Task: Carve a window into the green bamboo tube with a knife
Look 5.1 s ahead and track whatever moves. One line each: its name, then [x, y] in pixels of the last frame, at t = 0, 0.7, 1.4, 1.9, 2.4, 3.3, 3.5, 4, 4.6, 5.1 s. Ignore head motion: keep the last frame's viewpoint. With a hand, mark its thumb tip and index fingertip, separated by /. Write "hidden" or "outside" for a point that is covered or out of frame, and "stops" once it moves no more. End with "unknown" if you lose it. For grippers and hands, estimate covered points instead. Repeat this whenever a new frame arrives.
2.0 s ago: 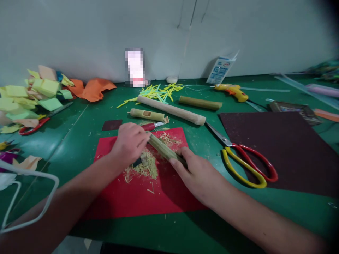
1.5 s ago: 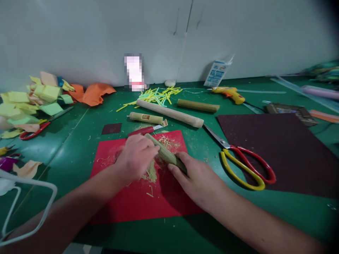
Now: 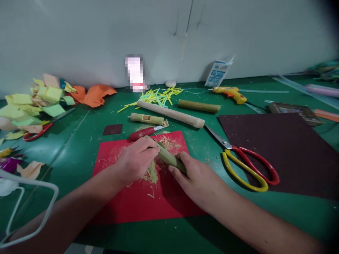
small dark piece of sandpaper: [158, 145] [145, 136] [141, 134] [150, 138] [154, 142] [146, 136] [153, 142] [155, 143] [147, 138] [149, 138]
left hand: [154, 150]/[160, 148] [143, 137]/[148, 135] [140, 134]/[141, 132] [149, 142]/[154, 139] [149, 146]/[153, 145] [152, 147]/[155, 147] [153, 149]/[156, 149] [154, 150]/[156, 149] [151, 147]/[153, 147] [154, 148]/[155, 149]
right hand: [173, 165]/[176, 167] [174, 161]/[173, 159] [175, 161]/[175, 158] [174, 162]/[176, 162] [172, 166]/[175, 164] stops

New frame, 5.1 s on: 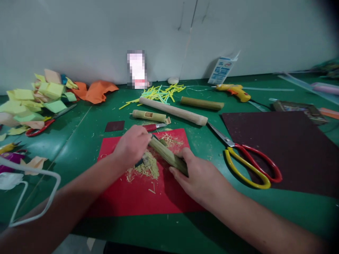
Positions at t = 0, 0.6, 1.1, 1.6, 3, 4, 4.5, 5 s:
small dark piece of sandpaper: [151, 135] [156, 140] [149, 134] [149, 135] hidden [151, 132] [161, 143] [153, 137]

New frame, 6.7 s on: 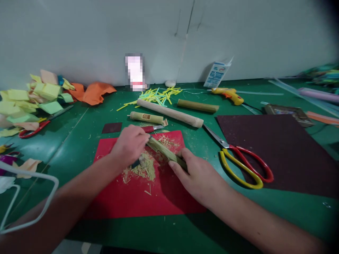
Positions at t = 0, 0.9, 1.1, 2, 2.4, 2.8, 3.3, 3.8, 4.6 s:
small dark piece of sandpaper: [149, 136] [143, 132] [142, 132] [143, 135] [142, 134] [145, 133] [144, 134] [149, 136] [148, 134]
left hand: [154, 146]/[156, 146] [141, 130]/[142, 131] [140, 131]/[141, 131] [143, 136]/[146, 133] [140, 133]/[142, 131] [143, 133]/[144, 132] [143, 135]/[146, 133] [152, 144]/[156, 143] [146, 136]/[149, 134]

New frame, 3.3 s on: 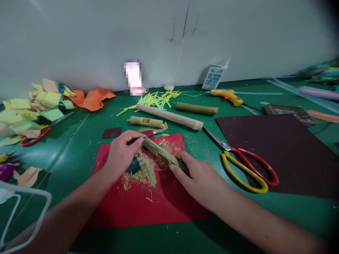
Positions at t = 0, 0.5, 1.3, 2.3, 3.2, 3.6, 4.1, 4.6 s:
small dark piece of sandpaper: [144, 138] [149, 140] [147, 138] [142, 138] [148, 142] [146, 139] [154, 145] [162, 153]
left hand: [143, 139]/[146, 136] [152, 148]/[156, 147] [146, 140]/[149, 138] [140, 138]/[143, 136] [146, 147]/[151, 141] [149, 148]/[155, 143] [151, 151]/[157, 147] [154, 155]/[161, 152]

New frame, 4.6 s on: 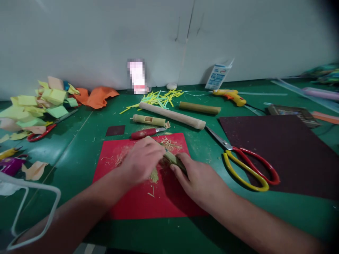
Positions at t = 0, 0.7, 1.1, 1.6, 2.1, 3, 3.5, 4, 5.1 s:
small dark piece of sandpaper: [164, 150] [156, 143] [160, 146] [158, 146] [160, 147] [161, 147] [157, 141] [144, 132] [157, 143]
left hand: [157, 152]/[163, 149] [155, 149]/[160, 145] [155, 151]/[162, 147] [153, 147]/[159, 144] [155, 149]/[162, 145] [157, 149]/[163, 146] [155, 147]/[162, 144] [142, 132]/[146, 131] [155, 146]/[160, 145]
right hand: [175, 164]/[176, 165] [174, 162]/[177, 164] [175, 161]/[177, 164] stops

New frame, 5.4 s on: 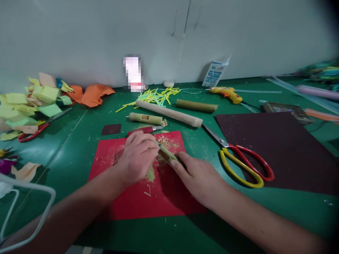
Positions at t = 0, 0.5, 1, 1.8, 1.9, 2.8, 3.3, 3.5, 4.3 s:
small dark piece of sandpaper: [159, 146] [159, 146] [155, 142] [149, 136] [156, 143] [158, 146] [161, 147] [161, 147] [148, 135]

